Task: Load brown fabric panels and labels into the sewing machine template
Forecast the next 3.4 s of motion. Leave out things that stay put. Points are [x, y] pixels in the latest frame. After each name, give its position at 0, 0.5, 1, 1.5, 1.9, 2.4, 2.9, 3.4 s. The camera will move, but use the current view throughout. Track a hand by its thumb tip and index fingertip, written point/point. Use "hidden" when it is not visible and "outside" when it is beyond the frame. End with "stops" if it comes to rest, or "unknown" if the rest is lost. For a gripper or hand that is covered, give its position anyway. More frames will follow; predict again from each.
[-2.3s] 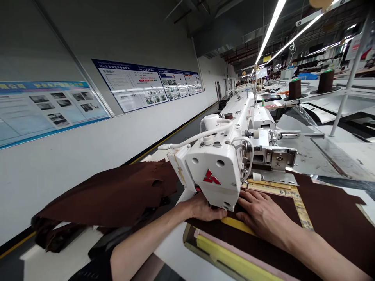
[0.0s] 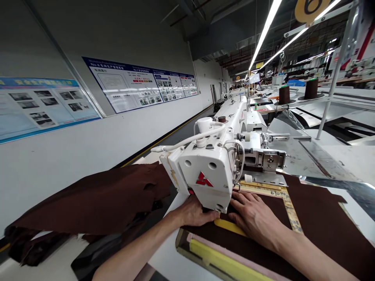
left hand: [217, 216]/[219, 205] [215, 212]/[218, 204] [214, 212]/[219, 205] [215, 212]/[220, 202] [217, 212]/[220, 195] [217, 210]/[220, 195] [217, 211]/[220, 196] [216, 210]/[219, 199]

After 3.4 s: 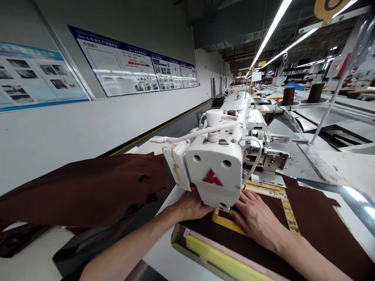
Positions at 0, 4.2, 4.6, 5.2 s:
right hand: [233, 211]/[228, 202] [233, 214]/[228, 198] [233, 214]/[230, 204] [233, 215]/[238, 215]

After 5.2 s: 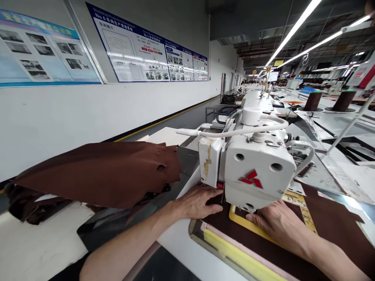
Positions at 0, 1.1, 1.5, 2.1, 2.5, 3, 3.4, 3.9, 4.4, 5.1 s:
brown fabric panel: [293, 230] [295, 235] [294, 235] [294, 232] [291, 231] [292, 233] [296, 243] [300, 255] [303, 266] [300, 273]
yellow template frame: [272, 214] [272, 214] [272, 214] [272, 214] [272, 214] [272, 214] [276, 224] [277, 237] [280, 249] [280, 259]
left hand: [223, 209]/[225, 196] [238, 234]/[244, 217] [234, 230]/[243, 218] [228, 223]/[237, 214] [225, 221]/[235, 211] [225, 224]/[235, 214] [224, 234]/[235, 223] [223, 255]/[233, 242] [234, 268]/[239, 259] outside/[243, 265]
right hand: [250, 213]/[254, 213] [251, 214]/[249, 204] [250, 213]/[252, 206] [253, 210]/[254, 208] [251, 208]/[251, 204] [248, 207]/[248, 202] [248, 215]/[248, 209] [247, 229]/[245, 210] [247, 246]/[244, 219] [247, 257]/[243, 227]

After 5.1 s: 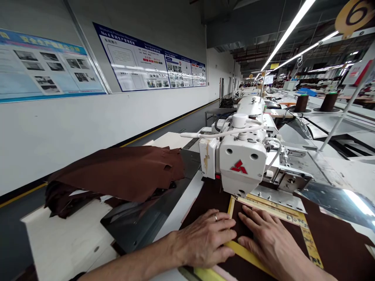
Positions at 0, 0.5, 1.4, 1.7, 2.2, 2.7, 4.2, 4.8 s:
brown fabric panel: [282, 242] [278, 239] [277, 242] [277, 243] [275, 241] [274, 240] [246, 229] [232, 223]
yellow template frame: [269, 236] [268, 233] [271, 238] [271, 239] [270, 237] [268, 235] [238, 226] [225, 219]
white printed label: hidden hidden [257, 235] [257, 236] [256, 235] [253, 234] [240, 225] hidden
left hand: [234, 257]/[238, 238] [249, 241]/[243, 212] [256, 234]/[247, 212] [257, 236]/[250, 218] [256, 234]/[250, 221] [251, 231]/[248, 222] [247, 234]/[245, 218] [241, 231]/[240, 216]
right hand: [242, 236]/[240, 213] [251, 230]/[247, 215] [258, 234]/[253, 218] [259, 236]/[254, 218] [258, 236]/[252, 217] [253, 233]/[248, 216] [250, 233]/[246, 215] [247, 232]/[242, 218]

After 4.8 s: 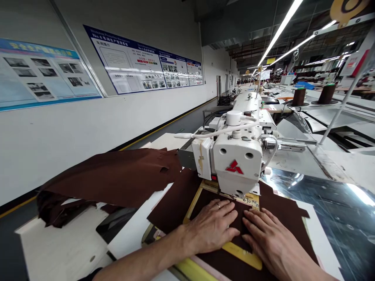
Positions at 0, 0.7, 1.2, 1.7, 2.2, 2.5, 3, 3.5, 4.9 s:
brown fabric panel: [231, 225] [218, 219] [216, 219] [216, 220] [216, 219] stops
yellow template frame: [223, 222] [211, 215] [209, 213] [209, 214] [209, 214] [209, 212] stops
left hand: [240, 233]/[240, 218] [232, 227]/[235, 213] [231, 224]/[235, 213] [233, 214]/[238, 205] [231, 236]/[237, 209] [227, 235]/[235, 213] [222, 228]/[229, 210] stops
right hand: [247, 234]/[241, 219] [243, 241]/[234, 224] [242, 242]/[235, 224] [242, 241]/[234, 223] [236, 254]/[229, 240] [234, 256]/[228, 239] [233, 252]/[229, 240] [231, 246]/[230, 244] [234, 244]/[229, 238]

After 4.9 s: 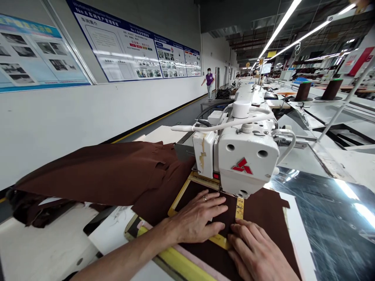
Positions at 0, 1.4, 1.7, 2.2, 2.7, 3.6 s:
left hand: [222, 227]/[230, 210] [223, 228]/[230, 209] [224, 230]/[231, 211] [222, 227]/[231, 209] [223, 227]/[230, 209] [209, 218]/[215, 197]
right hand: [236, 247]/[230, 240] [235, 246]/[230, 240] [234, 250]/[230, 241] [237, 251]/[230, 240] [251, 248]/[240, 237] [240, 253]/[231, 242]

